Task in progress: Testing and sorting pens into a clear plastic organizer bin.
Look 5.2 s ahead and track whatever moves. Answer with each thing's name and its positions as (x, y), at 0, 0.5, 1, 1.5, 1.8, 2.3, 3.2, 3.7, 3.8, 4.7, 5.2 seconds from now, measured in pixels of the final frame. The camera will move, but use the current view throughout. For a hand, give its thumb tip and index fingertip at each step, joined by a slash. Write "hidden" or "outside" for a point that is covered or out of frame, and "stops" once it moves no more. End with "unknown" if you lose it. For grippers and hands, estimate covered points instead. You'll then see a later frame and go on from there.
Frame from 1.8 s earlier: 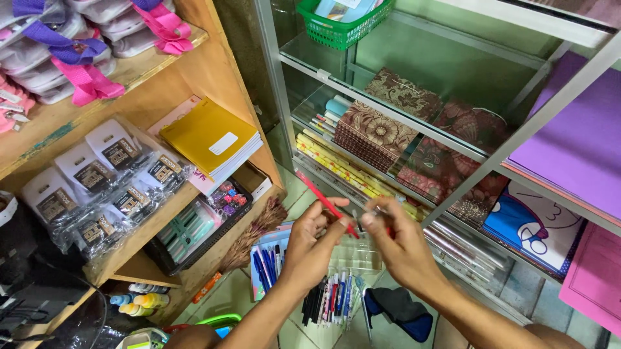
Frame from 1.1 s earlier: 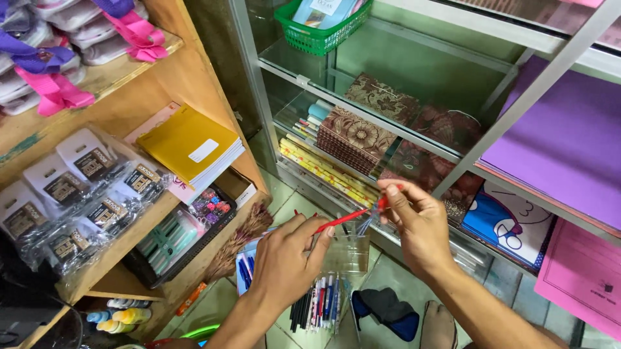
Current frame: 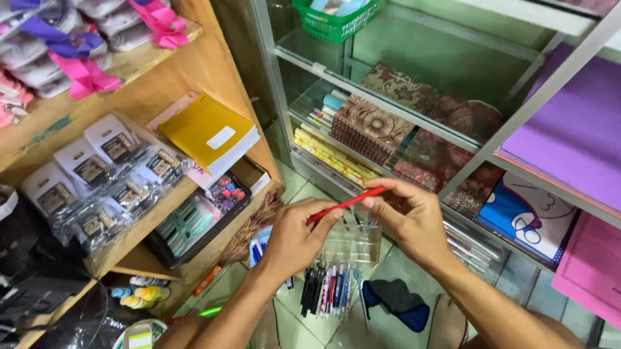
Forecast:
red pen: (345, 204) (331, 207) (320, 211) stops
blue pen with candy-shaped topper: (363, 301) (363, 301) (363, 301) (363, 301) (363, 301) (363, 301) (363, 301) (363, 301) (363, 301) (363, 301) (356, 288)
left hand: (339, 214)/(339, 209) (303, 214)/(291, 199) (287, 239)/(280, 221) (298, 236)/(290, 223) (303, 241)/(297, 225) (301, 265)/(300, 257) (330, 308)/(322, 299) (332, 294)/(324, 302) (334, 293)/(327, 300) (324, 305)/(318, 313) (335, 294)/(328, 301)
right hand: (367, 204)/(364, 191) (344, 204)/(346, 195) (329, 203)/(330, 193) (347, 201)/(343, 192) (343, 219)/(336, 204) (364, 270)/(365, 266) (360, 301)/(360, 298) (365, 312)/(369, 312) (360, 314)/(366, 312) (364, 317)/(368, 314) (358, 316)/(364, 315)

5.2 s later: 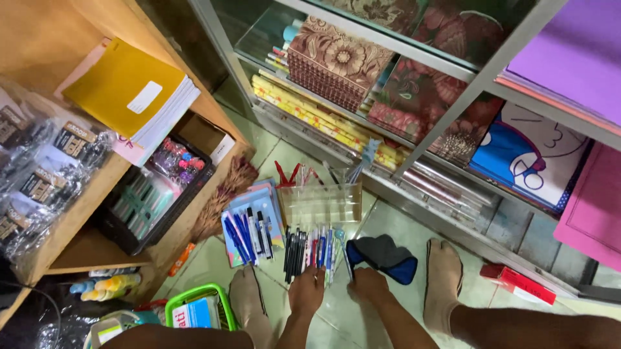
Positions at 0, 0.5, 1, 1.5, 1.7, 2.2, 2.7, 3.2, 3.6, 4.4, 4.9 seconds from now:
blue pen with candy-shaped topper: (346, 259) (347, 264) (356, 264) (335, 209) (313, 187) (280, 193) (277, 202) (258, 201) (257, 200) (277, 208) (277, 209)
left hand: (324, 270)/(317, 277) (328, 272)/(324, 280) (352, 259)/(356, 260) (333, 225)/(335, 223) (311, 187)/(315, 187) (324, 212)/(324, 182) (326, 201)/(325, 181) (299, 191)/(298, 179) (304, 198)/(300, 182) (314, 210)/(306, 196) (316, 212)/(309, 198)
right hand: (351, 286)/(358, 284) (349, 292)/(357, 295) (362, 302)/(364, 307) (401, 237)/(392, 228) (356, 255)/(346, 251) (342, 208)/(342, 198) (345, 181)/(352, 211) (398, 153)/(401, 168) (370, 173)/(362, 198) (337, 199)/(342, 201) (343, 192)/(346, 204)

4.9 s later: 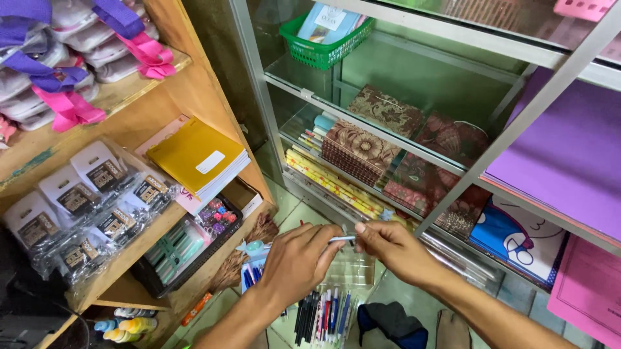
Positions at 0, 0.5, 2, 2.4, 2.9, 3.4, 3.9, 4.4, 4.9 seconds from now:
blue pen with candy-shaped topper: (309, 242) (305, 238) (268, 220) (270, 219) (268, 222) (270, 239) (274, 235) (279, 237) (306, 243)
thin white pen refill: hidden (345, 233) (355, 215) (354, 217) (346, 220) (348, 225) (350, 220) (350, 226) hidden
left hand: (340, 246)/(335, 235) (337, 242)/(333, 232) (304, 227)/(304, 217) (304, 226)/(303, 217) (305, 227)/(305, 217) (327, 233)/(319, 235) (324, 229)/(319, 229) (329, 235)/(324, 232) (339, 253)/(343, 238)
right hand: (358, 235)/(359, 246) (365, 235)/(361, 239) (396, 219)/(394, 217) (394, 221)/(394, 220) (389, 225)/(388, 220) (382, 225)/(375, 215) (386, 220)/(382, 209) (375, 229)/(371, 220) (352, 242)/(366, 255)

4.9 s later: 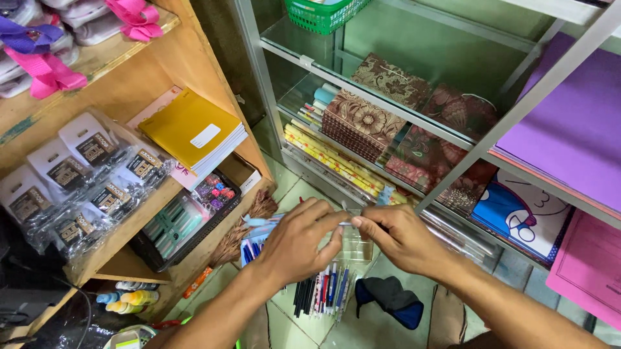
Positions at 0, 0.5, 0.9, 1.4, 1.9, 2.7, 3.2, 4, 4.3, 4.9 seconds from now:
blue pen with candy-shaped topper: (306, 223) (305, 222) (306, 223) (308, 224) (310, 225) (316, 220) (322, 233) (317, 234) (319, 242) (327, 231)
left hand: (340, 233)/(344, 219) (338, 228)/(340, 216) (341, 233)/(347, 218) (341, 233)/(346, 219) (343, 233)/(349, 218) (336, 212)/(340, 209) (345, 226)/(346, 218) (344, 235)/(345, 215) (345, 241)/(345, 225) (339, 230)/(341, 221)
right hand: (354, 223)/(368, 236) (357, 220)/(363, 225) (356, 216)/(364, 225) (356, 218)/(362, 225) (359, 220)/(365, 230) (388, 186)/(387, 177) (373, 204)/(375, 197) (359, 220)/(359, 223) (358, 222)/(365, 233) (372, 209)/(374, 210)

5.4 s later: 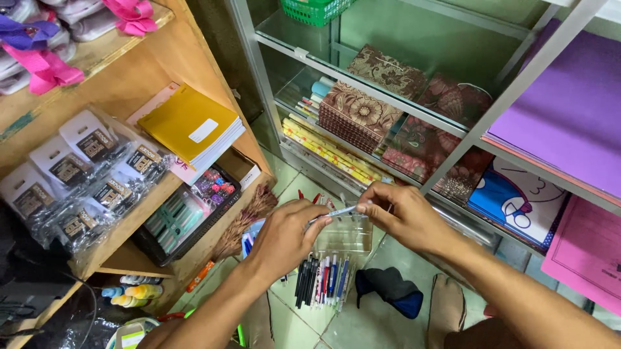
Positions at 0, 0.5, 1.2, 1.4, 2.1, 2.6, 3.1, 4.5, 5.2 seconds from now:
blue pen with candy-shaped topper: (320, 218) (326, 212) (347, 218) (349, 218) (366, 201) (357, 197) stops
left hand: (328, 221)/(327, 213) (329, 217)/(325, 209) (345, 224)/(338, 208) (346, 222)/(338, 209) (347, 188)/(345, 170) (323, 201)/(323, 185) (300, 223)/(302, 216) (323, 282)/(319, 277) (332, 284)/(328, 279)
right hand: (358, 208)/(363, 207) (375, 210)/(371, 204) (351, 233)/(354, 222) (353, 232)/(357, 226) (370, 199)/(372, 187) (377, 193)/(378, 181) (356, 213)/(354, 209) (342, 274)/(347, 278) (341, 279)/(350, 281)

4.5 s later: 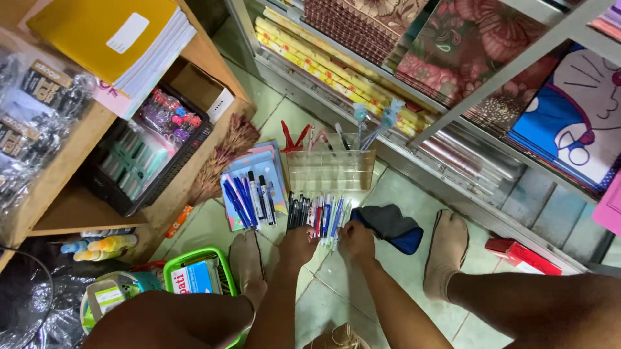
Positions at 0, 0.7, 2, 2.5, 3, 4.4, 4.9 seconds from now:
white patterned pen: (342, 219) (345, 230) (351, 175) (419, 109) (349, 128) (321, 153) (325, 157)
left hand: (319, 239)/(314, 234) (329, 240)/(324, 235) (333, 199)/(333, 190) (380, 157)/(378, 127) (293, 105)/(314, 94) (297, 116)/(328, 105) (301, 121)/(332, 110)
right hand: (340, 229)/(345, 232) (338, 233)/(349, 235) (372, 165)/(381, 151) (484, 98)/(501, 72) (414, 176)/(412, 147) (339, 247)/(326, 209) (342, 248)/(324, 215)

